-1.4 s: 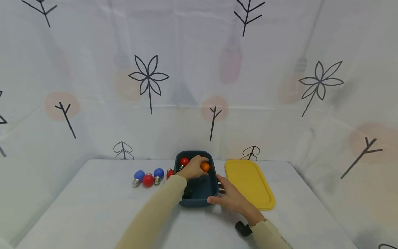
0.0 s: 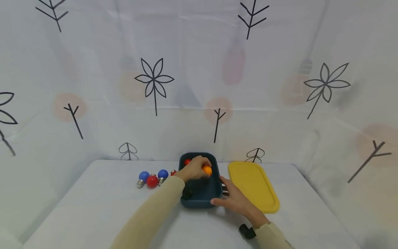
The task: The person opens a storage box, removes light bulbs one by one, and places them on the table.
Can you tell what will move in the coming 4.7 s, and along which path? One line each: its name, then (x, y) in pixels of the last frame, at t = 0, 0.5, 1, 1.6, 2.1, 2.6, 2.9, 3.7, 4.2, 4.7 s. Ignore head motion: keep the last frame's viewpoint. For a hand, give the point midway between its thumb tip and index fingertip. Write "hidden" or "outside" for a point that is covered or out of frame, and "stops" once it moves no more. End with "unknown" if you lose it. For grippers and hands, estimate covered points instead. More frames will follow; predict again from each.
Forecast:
orange light bulb: (207, 171) (198, 168) (184, 176) (162, 182) (156, 190) (156, 194) (157, 194) (156, 193) (159, 197) (159, 197)
left hand: (216, 173) (208, 170) (194, 177) (172, 183) (165, 189) (165, 193) (166, 194) (166, 193) (169, 187) (184, 179)

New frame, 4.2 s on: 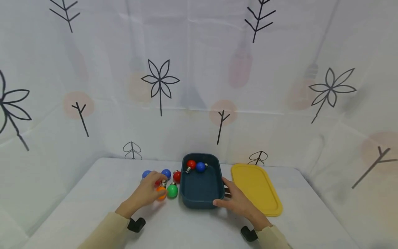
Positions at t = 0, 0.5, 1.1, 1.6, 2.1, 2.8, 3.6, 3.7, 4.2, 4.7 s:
blue light bulb: (201, 167) (201, 167) (201, 167) (201, 167) (200, 167) (199, 169) (199, 177) stops
left hand: (172, 186) (188, 179) (200, 172) (206, 170) (208, 170) (208, 172) (208, 181) stops

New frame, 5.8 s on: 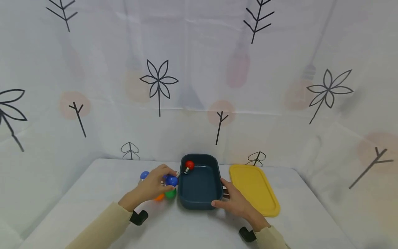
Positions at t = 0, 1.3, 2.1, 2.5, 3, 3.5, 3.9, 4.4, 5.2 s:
blue light bulb: (172, 181) (146, 192) (147, 196) stops
left hand: (181, 183) (155, 194) (157, 196) (157, 196) (158, 189) (171, 181) (185, 177) (199, 174) (202, 169)

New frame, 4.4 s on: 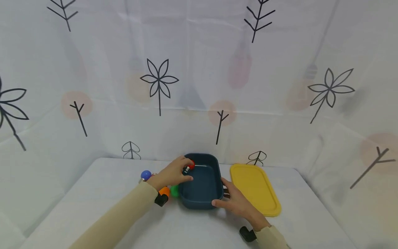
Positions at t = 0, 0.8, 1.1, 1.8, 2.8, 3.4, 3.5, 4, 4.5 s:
red light bulb: (191, 165) (192, 165) (193, 165) (195, 168) (201, 179) (196, 171) (193, 171) (178, 176) (164, 177)
left hand: (199, 173) (203, 168) (204, 170) (205, 172) (209, 183) (205, 175) (202, 174) (188, 178) (173, 180)

